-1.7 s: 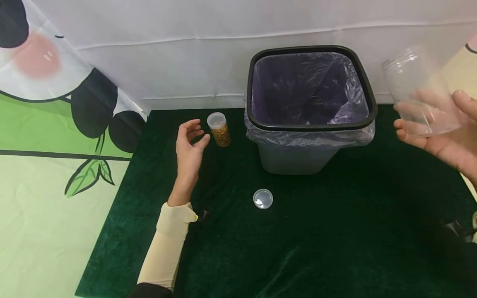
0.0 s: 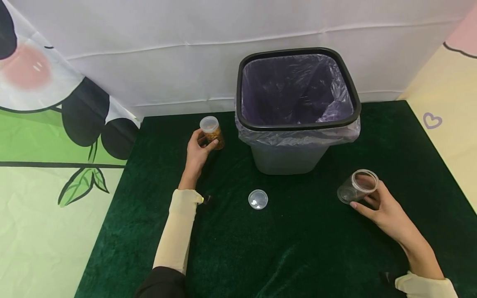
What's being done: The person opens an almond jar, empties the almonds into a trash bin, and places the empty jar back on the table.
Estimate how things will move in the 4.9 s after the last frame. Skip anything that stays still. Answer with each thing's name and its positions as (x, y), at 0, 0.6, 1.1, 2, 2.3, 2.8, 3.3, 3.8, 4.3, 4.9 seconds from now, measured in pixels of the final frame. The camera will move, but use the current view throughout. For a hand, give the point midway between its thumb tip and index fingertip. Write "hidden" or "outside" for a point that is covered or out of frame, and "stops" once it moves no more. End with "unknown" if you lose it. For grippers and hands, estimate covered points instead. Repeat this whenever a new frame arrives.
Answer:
lidded jar of almonds: (212, 133) (212, 134) (212, 142) (234, 168) (247, 176) (261, 181) (270, 180) (273, 179) (272, 183) (275, 189)
left hand: (206, 134) (206, 134) (207, 140) (230, 167) (243, 178) (258, 182) (268, 180) (269, 180) (269, 185) (272, 191)
right hand: (347, 189) (370, 185) (372, 182) (304, 188) (287, 181) (279, 175) (279, 174) (280, 174) (281, 177) (284, 183)

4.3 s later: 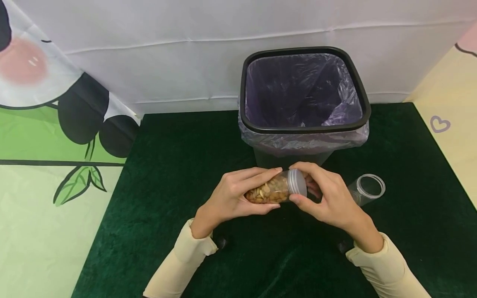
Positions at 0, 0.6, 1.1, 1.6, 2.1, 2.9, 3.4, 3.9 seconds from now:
lidded jar of almonds: (276, 187) (279, 193) (281, 201) (279, 189) (277, 183) stops
left hand: (272, 188) (275, 195) (276, 200) (276, 191) (273, 184) stops
right hand: (285, 181) (288, 188) (288, 196) (288, 181) (287, 172) stops

